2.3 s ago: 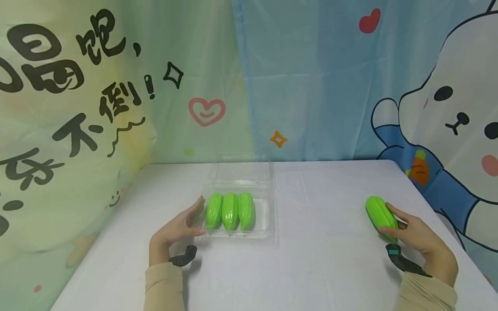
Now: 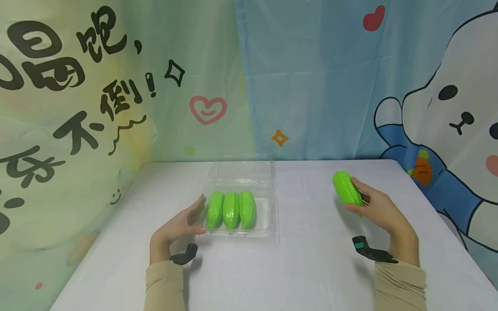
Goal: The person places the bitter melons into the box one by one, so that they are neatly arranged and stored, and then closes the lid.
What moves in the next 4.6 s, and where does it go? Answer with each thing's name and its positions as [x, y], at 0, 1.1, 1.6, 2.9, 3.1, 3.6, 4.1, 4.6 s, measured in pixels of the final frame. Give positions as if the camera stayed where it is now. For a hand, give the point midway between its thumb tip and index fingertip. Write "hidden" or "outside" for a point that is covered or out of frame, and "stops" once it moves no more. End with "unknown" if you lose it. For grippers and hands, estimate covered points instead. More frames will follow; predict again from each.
green bitter melon: [347, 190] [317, 186] [301, 187] [266, 193] [265, 195] [263, 198] [262, 205] [263, 207]
right hand: [350, 189] [322, 186] [307, 187] [272, 194] [271, 195] [267, 200] [266, 205] [270, 206]

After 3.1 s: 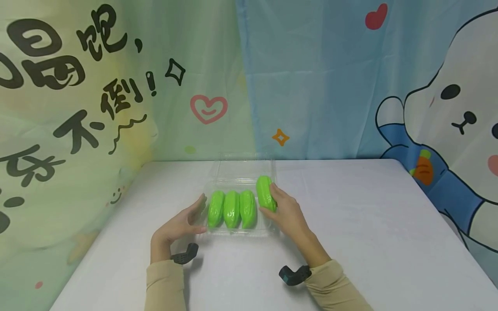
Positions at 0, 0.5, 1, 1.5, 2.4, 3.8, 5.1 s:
green bitter melon: [266, 194] [264, 198] [263, 205] stops
right hand: [271, 194] [268, 200] [266, 205] [271, 205] [270, 209] [275, 188] [280, 167]

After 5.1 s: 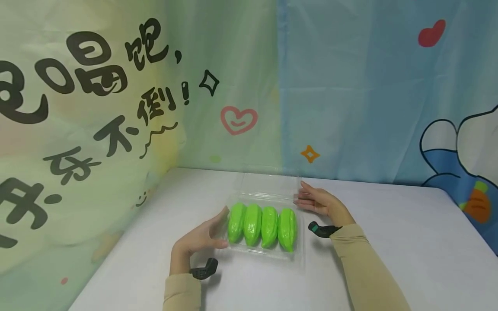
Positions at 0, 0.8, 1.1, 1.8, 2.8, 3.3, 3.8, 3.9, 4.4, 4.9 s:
right hand: [305, 186] [303, 188] [302, 188] [301, 187] [304, 181] [304, 179] [305, 177] [306, 175] [305, 175] [307, 186]

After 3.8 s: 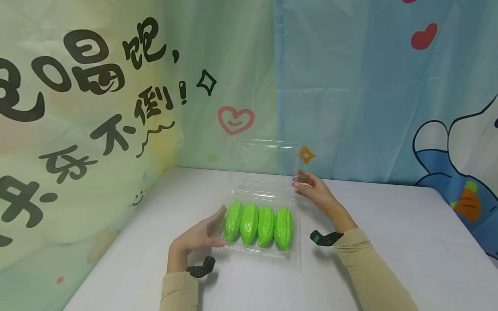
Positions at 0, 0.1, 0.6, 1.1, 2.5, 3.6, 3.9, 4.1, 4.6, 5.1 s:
clear plastic clamshell box with hinged lid: [261, 208] [260, 208] [260, 211] [260, 215] [259, 221] stops
right hand: [301, 176] [302, 174] [301, 174] [303, 186] [301, 200] [302, 206] [301, 211] [301, 215] [302, 219] [303, 231]

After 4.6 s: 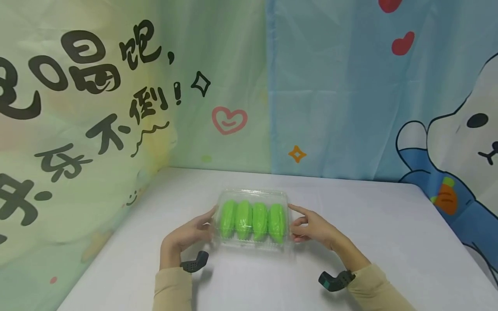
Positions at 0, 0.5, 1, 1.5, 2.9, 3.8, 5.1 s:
left hand: [224, 219] [221, 220] [222, 230] stops
right hand: [294, 215] [295, 226] [295, 228] [297, 234] [296, 239] stops

